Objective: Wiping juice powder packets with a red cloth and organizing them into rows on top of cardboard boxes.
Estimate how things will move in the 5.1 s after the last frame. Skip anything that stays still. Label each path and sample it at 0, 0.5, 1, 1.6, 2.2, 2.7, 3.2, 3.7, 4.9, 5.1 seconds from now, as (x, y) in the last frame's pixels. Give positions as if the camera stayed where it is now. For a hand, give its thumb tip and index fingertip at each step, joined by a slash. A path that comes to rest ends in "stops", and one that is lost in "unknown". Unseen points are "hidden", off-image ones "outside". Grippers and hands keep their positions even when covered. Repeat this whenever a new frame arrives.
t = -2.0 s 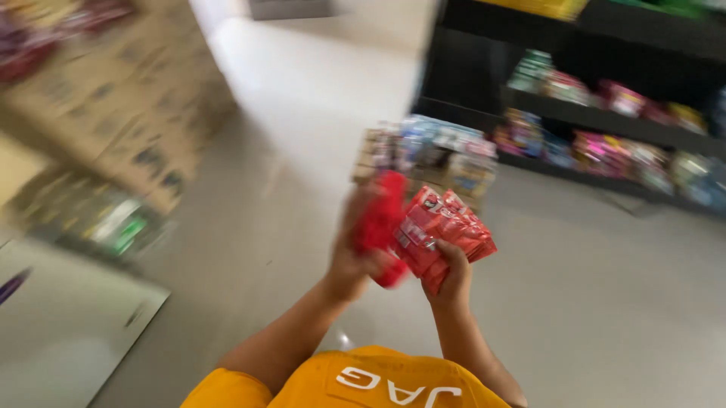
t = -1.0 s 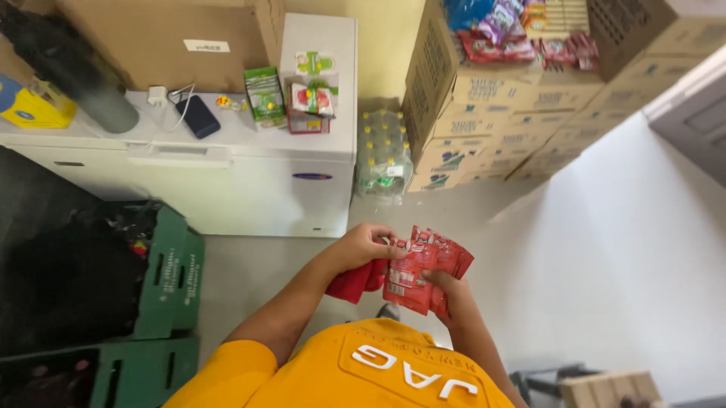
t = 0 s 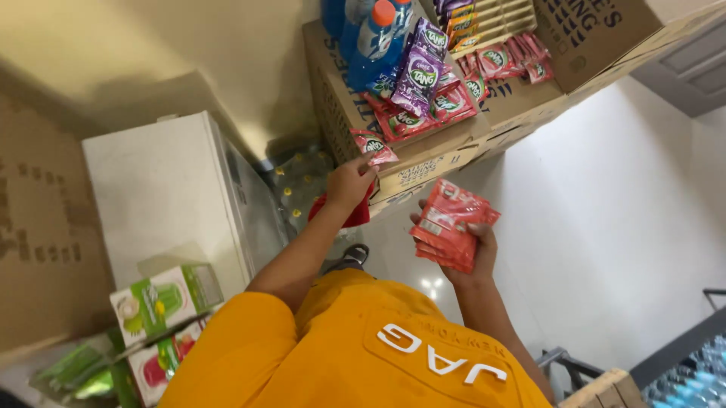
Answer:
red cloth: (346, 211) (369, 163) (536, 252) outside outside outside outside outside outside outside
bunch of red Tang packets: (453, 224) (448, 193) (471, 302) outside outside outside outside outside outside outside
left hand: (375, 174)/(373, 155) (381, 121)/(384, 119) (540, 305)/(578, 273) outside outside outside outside outside outside outside
right hand: (473, 221)/(443, 195) (460, 189)/(445, 174) (492, 281)/(493, 270) outside outside outside outside outside outside outside

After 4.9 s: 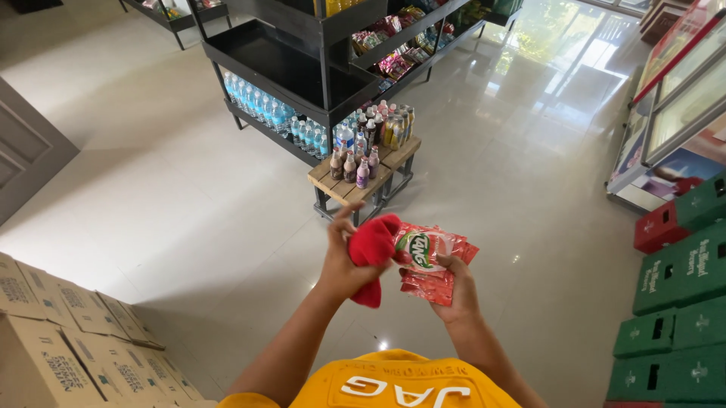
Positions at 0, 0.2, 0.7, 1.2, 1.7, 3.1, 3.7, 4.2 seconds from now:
red cloth: (370, 252) (373, 231) (404, 237) (270, 314) outside hidden hidden outside
bunch of red Tang packets: (434, 264) (435, 257) (431, 249) (338, 283) outside outside outside outside
red strawberry Tang packet: (424, 248) (425, 243) (373, 265) (316, 289) outside hidden hidden hidden
left hand: (388, 261)/(358, 230) (394, 242)/(367, 212) (430, 257)/(413, 215) (273, 306)/(260, 290) outside unknown
right hand: (437, 258)/(429, 247) (438, 254)/(430, 241) (414, 247)/(415, 234) (342, 285)/(329, 273) outside outside outside outside

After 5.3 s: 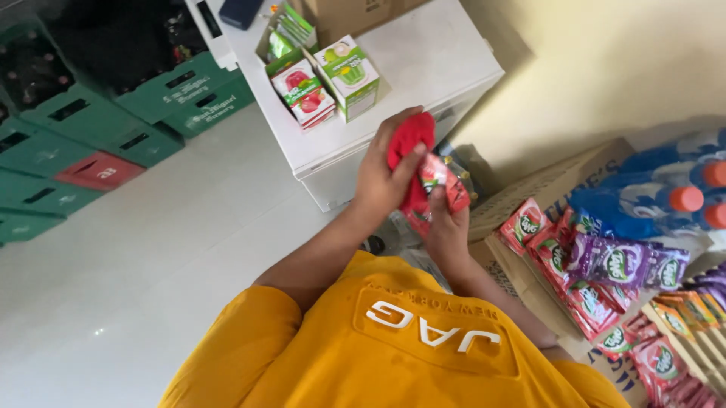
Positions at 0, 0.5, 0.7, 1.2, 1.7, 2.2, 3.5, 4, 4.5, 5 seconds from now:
red cloth: (410, 150) (489, 203) (498, 184) (426, 198) (460, 199) (471, 188) (530, 237) (562, 249) (482, 208) (443, 200)
bunch of red Tang packets: (440, 190) (464, 223) (472, 235) (480, 255) (524, 292) (508, 276) (551, 321) (525, 282) (495, 283) (495, 289)
red strawberry Tang packet: (434, 176) (466, 215) (477, 228) (481, 234) (512, 208) (531, 202) (562, 195) (562, 195) (562, 195) hidden
red strawberry Tang packet: hidden hidden hidden hidden hidden hidden (567, 252) (528, 256) (497, 260) (485, 227)
left hand: (428, 146)/(416, 107) (501, 249)/(520, 187) (506, 204)/(516, 175) (446, 208)/(480, 213) (490, 214)/(501, 209) (517, 211)/(522, 204) (536, 261)/(548, 246) (557, 259)/(597, 245) (505, 210)/(535, 202) (484, 216)/(482, 212)
right hand: (438, 187)/(435, 180) (490, 204)/(482, 205) (483, 220)/(479, 221) (492, 247)/(489, 256) (547, 286)/(545, 281) (516, 283)/(515, 275) (557, 320)/(569, 325) (519, 271)/(516, 266) (499, 276)/(500, 270) (514, 286)/(501, 276)

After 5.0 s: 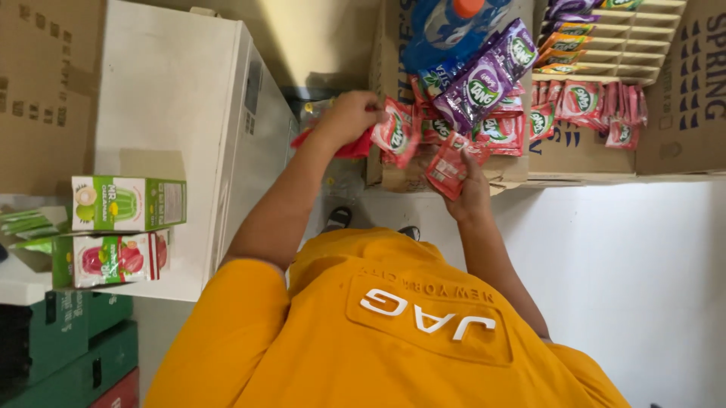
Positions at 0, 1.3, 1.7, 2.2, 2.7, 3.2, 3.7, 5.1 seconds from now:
red cloth: (344, 144) outside outside outside outside outside outside outside
bunch of red Tang packets: (456, 164) hidden hidden outside outside outside outside hidden
red strawberry Tang packet: (396, 131) (387, 57) stops
left hand: (386, 119)/(383, 115) outside outside outside outside outside outside unknown
right hand: (466, 148)/(450, 147) outside outside outside outside outside outside outside

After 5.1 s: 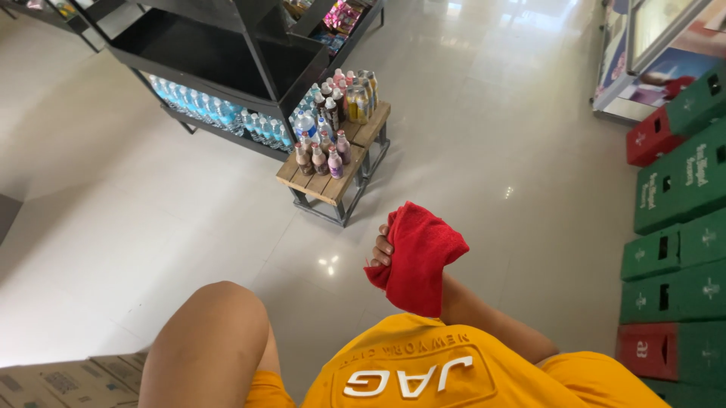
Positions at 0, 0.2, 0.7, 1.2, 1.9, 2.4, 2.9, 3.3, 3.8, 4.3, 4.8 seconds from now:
red cloth: (417, 256) (402, 256) (350, 261) outside outside outside outside outside outside outside outside
bunch of red Tang packets: hidden hidden hidden (193, 335) outside outside outside outside outside outside outside
right hand: (433, 243)/(390, 229) (421, 236)/(381, 227) (362, 223)/(330, 229) (185, 314)/(171, 334) outside outside outside outside outside outside outside

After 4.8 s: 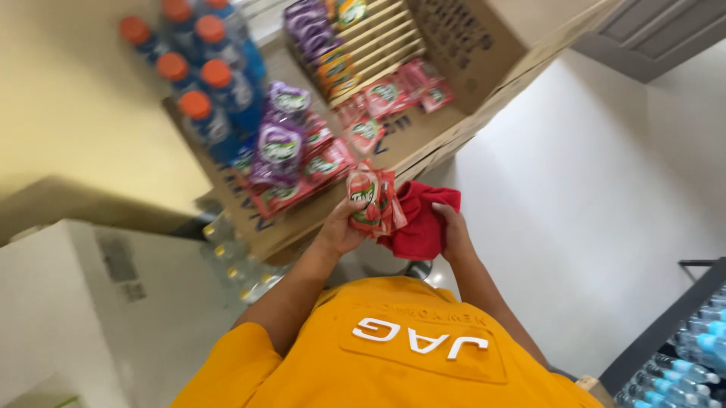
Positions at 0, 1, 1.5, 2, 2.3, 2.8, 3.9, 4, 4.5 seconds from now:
red cloth: (421, 220) (522, 27) outside stops
bunch of red Tang packets: (373, 201) outside outside outside outside outside outside outside outside
left hand: (364, 203)/(369, 191) (460, 8)/outside outside outside outside outside outside outside outside
right hand: (434, 206)/(437, 203) (564, 16)/(561, 13) outside outside outside outside outside outside outside

